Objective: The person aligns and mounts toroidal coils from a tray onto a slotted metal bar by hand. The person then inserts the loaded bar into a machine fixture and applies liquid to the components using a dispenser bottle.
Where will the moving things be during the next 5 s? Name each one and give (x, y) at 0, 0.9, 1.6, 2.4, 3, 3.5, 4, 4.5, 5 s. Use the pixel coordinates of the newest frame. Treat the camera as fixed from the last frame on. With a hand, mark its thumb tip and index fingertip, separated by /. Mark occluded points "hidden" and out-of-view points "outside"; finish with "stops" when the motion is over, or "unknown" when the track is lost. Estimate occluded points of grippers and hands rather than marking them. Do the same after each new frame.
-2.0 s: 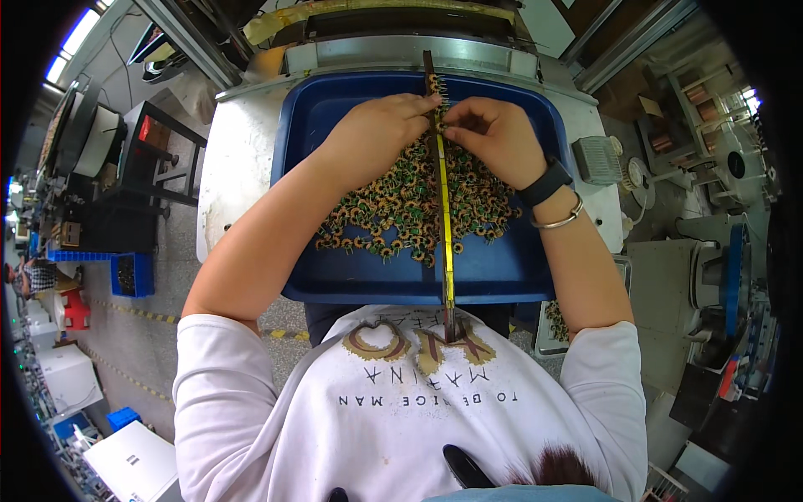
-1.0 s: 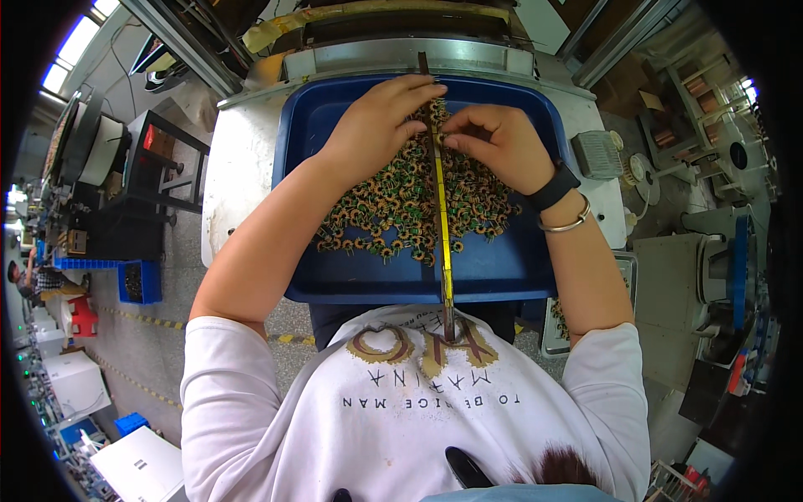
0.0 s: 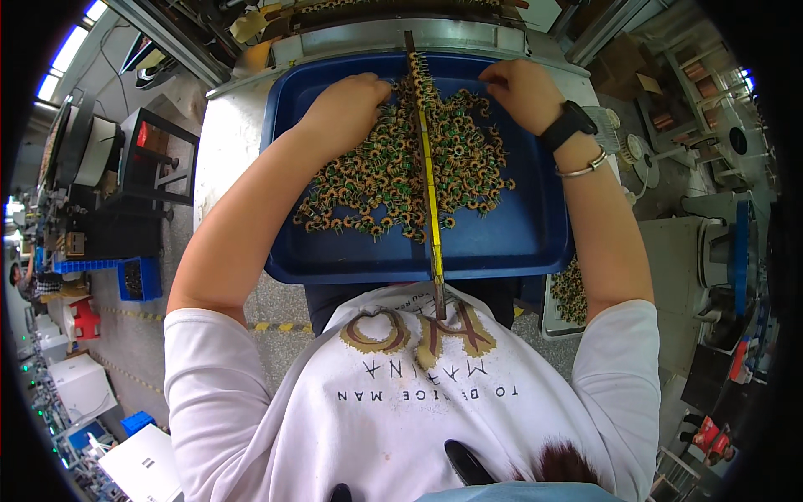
slotted metal bar with yellow strip: (428, 171) (432, 175) (431, 172) (426, 171) (426, 171) (426, 173) (417, 180) (411, 167) (424, 173)
small toroidal coil: hidden hidden hidden hidden (466, 100) (467, 98) (457, 109) (444, 124) (429, 142)
left hand: (373, 110)/(384, 95) (388, 128)/(414, 120) (419, 127)/(429, 96) (388, 98)/(398, 69) (361, 93)/(376, 80) (394, 130)/(400, 120) (389, 148)/(397, 137) (375, 129)/(386, 114) (423, 141)/(419, 128)
right hand: (490, 86)/(483, 75) (435, 131)/(439, 124) (445, 134)/(447, 120) (465, 105)/(465, 91) (476, 102)/(470, 93) (472, 106)/(468, 90) (429, 167)/(433, 151) (419, 142)/(424, 122) (443, 153)/(447, 137)

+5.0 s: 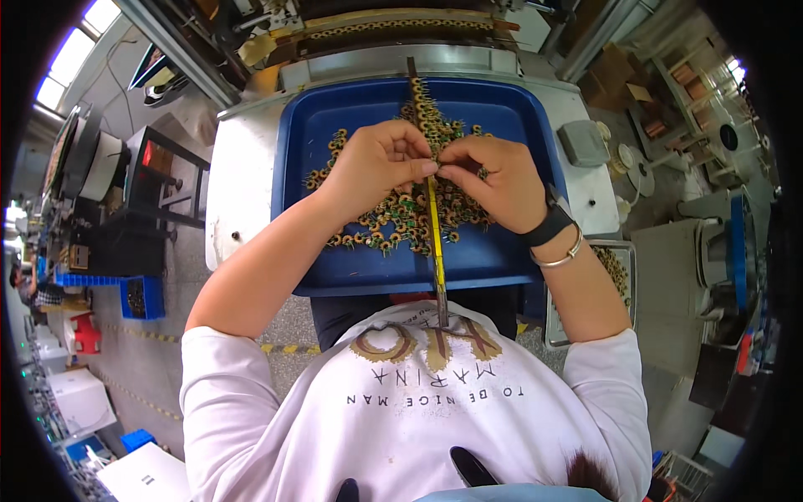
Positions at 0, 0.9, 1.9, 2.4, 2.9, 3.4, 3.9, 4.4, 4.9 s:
left hand: (430, 165)/(426, 153) (346, 144)/(358, 131) (312, 103)/(318, 97) (317, 104)/(322, 98) (339, 146)/(358, 121) (327, 140)/(339, 117) (331, 126)/(335, 108) (347, 119)/(341, 104) (341, 116)/(343, 106)
right hand: (448, 175)/(452, 160) (514, 230)/(519, 205) (473, 202)/(467, 187) (472, 209)/(466, 195) (472, 201)/(472, 183) (462, 203)/(464, 190) (459, 199)/(464, 185) (470, 200)/(477, 199) (475, 204)/(477, 197)

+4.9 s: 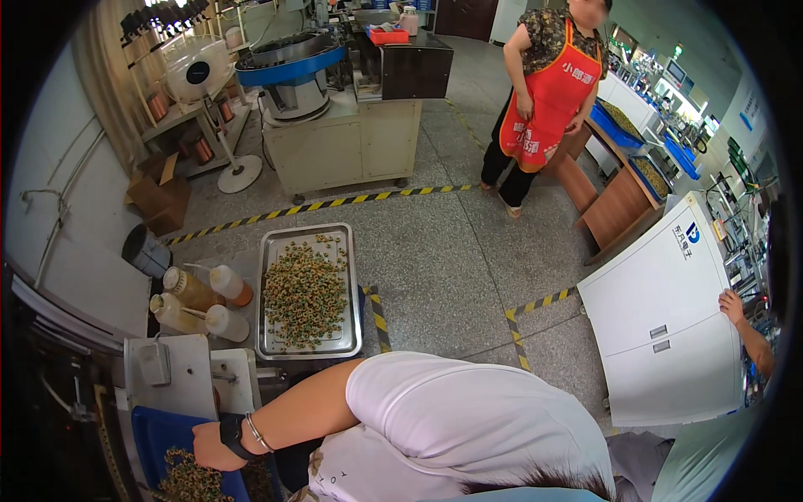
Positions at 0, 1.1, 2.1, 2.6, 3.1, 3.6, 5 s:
right hand: (221, 460)/(217, 456) (226, 463)/(222, 455) (203, 476)/(198, 471) (207, 498)/(203, 496) (203, 501)/(197, 497) outside (190, 463)/(182, 461)

